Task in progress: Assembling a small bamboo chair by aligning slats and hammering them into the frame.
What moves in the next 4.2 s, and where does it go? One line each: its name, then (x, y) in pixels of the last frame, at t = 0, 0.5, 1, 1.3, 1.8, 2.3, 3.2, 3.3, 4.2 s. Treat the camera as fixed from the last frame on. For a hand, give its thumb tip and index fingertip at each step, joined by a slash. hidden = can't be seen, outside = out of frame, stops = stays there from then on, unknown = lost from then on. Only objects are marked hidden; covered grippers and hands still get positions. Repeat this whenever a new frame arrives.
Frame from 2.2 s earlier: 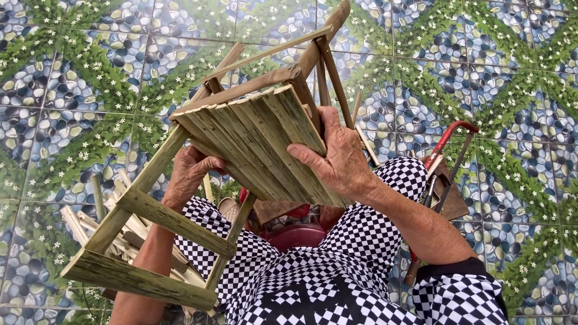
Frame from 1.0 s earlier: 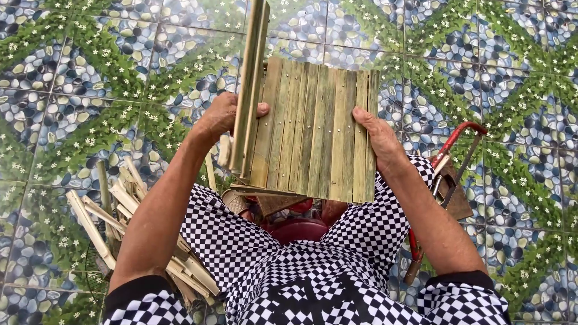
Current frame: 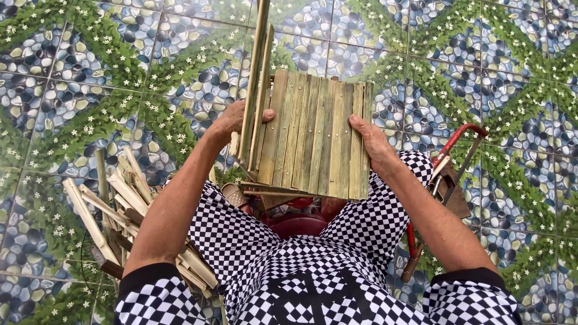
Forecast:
small bamboo chair: (307, 134) (291, 147) (289, 149) (291, 150) (288, 148) (288, 149) (290, 148) (291, 148) (288, 152)
left hand: (275, 112)/(266, 116) (267, 126)/(256, 134) (274, 128)/(261, 124) (276, 130)/(257, 134) (270, 126)/(257, 137) (269, 122)/(262, 128) (271, 130)/(254, 124) (271, 129)/(255, 124) (283, 128)/(257, 111)
right hand: (352, 118)/(351, 125) (335, 135)/(331, 134) (333, 144)/(331, 142) (337, 140)/(335, 140) (337, 135)/(336, 140) (345, 126)/(339, 133) (341, 119)/(351, 115) (341, 117)/(355, 106) (271, 112)/(271, 92)

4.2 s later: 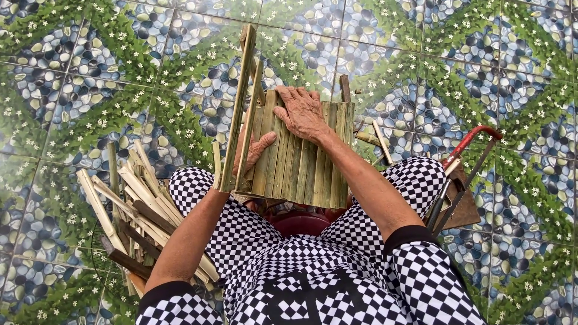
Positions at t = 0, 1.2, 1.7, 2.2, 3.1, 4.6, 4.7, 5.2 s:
small bamboo chair: (291, 150) (293, 147) (293, 149) (294, 147) (301, 122) (315, 77) (316, 77) (323, 80)
left hand: (285, 126)/(261, 108) (278, 133)/(262, 119) (283, 135)/(268, 126) (283, 131)/(271, 129) (277, 101)/(254, 84) (283, 46)/(259, 45) (285, 47)/(271, 51) (295, 51)/(265, 48)
right hand: (275, 110)/(276, 90) (336, 148)/(337, 146) (333, 148)/(333, 142) (340, 154)/(338, 148) (345, 118)/(346, 125) (364, 53)/(366, 64) (363, 54)/(364, 65) (371, 59)/(374, 75)

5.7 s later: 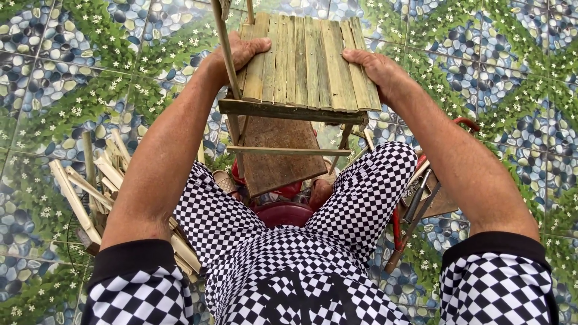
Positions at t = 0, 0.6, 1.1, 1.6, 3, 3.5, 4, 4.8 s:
small bamboo chair: (300, 70) (295, 69) (294, 64) (296, 65) (293, 63) (287, 67) (286, 70) (282, 95)
left hand: (271, 40)/(250, 44) (267, 41)/(253, 51) (261, 33)/(243, 35) (264, 34)/(242, 35) (256, 37)/(261, 53) (247, 41)/(254, 57) (242, 44)/(236, 50) (248, 74)/(235, 64)

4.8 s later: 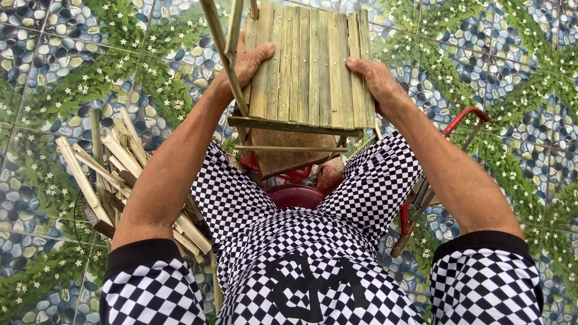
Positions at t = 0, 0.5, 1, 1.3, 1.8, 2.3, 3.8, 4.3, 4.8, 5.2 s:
small bamboo chair: (303, 72) (306, 99) (308, 106) (301, 110) (301, 117) (298, 113) stops
left hand: (272, 47)/(255, 41) (283, 78)/(269, 73) (288, 87)/(264, 69) (281, 98)/(269, 90) (278, 103)/(272, 93) (288, 99)/(264, 80) (205, 136)/(205, 131) (347, 130)/(339, 92) (351, 135)/(344, 94) (348, 134)/(344, 98)
right hand: (347, 61)/(354, 75) (349, 99)/(346, 104) (352, 125)/(334, 109) (350, 124)/(334, 109) (359, 120)/(341, 111) (337, 112)/(339, 105) (363, 77)/(358, 84) (353, 66)/(351, 65) (343, 68)/(344, 68) (346, 66)/(344, 65)

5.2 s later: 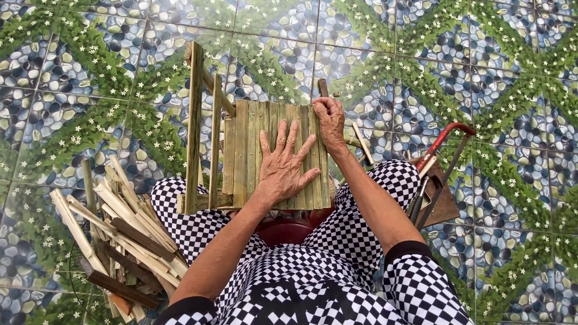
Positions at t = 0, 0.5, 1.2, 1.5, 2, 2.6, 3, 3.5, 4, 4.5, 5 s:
claw hammer with black grip: (420, 197) (420, 197) (420, 197) (420, 197) (417, 200) (417, 200) (434, 197) (521, 195) (396, 156) (351, 168) (349, 170)
left hand: (321, 171)/(314, 135) (324, 179)/(318, 139) (328, 191)/(322, 144) (327, 190)/(321, 145) (328, 189)/(322, 145) (329, 191)/(324, 147) (330, 191)/(325, 147) (329, 192)/(323, 148) (325, 192)/(320, 147) (328, 194)/(318, 146) (330, 187)/(321, 132)
right hand: (315, 102)/(314, 100) (317, 98)/(313, 99) (313, 100)/(308, 101) (342, 98)/(342, 91) (415, 212)/(422, 212) (405, 209)/(412, 213) (417, 216)/(428, 219) (466, 205)/(473, 204) (389, 194)/(385, 186) (356, 204)/(360, 192) (354, 206)/(359, 195)

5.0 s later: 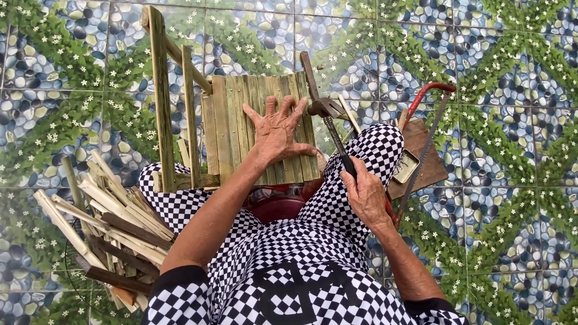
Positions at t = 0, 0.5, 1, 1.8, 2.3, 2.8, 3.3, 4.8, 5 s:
claw hammer with black grip: (335, 135) (330, 137) (339, 128) (328, 138) (338, 132) (332, 131) (332, 134) (292, 123) (289, 118)
left hand: (318, 155)/(304, 99) (316, 156)/(303, 100) (315, 155)/(301, 100) (315, 156)/(299, 101) (314, 156)/(299, 104) (312, 183)/(312, 151) (308, 190)/(313, 152) stops
right hand: (343, 172)/(347, 160) (341, 173)/(344, 160) (351, 168)/(352, 156) (342, 171)/(344, 162) (343, 171)/(342, 161) (340, 170)/(343, 159) (340, 172)/(341, 163) (309, 151)/(309, 142) (308, 144)/(311, 137)

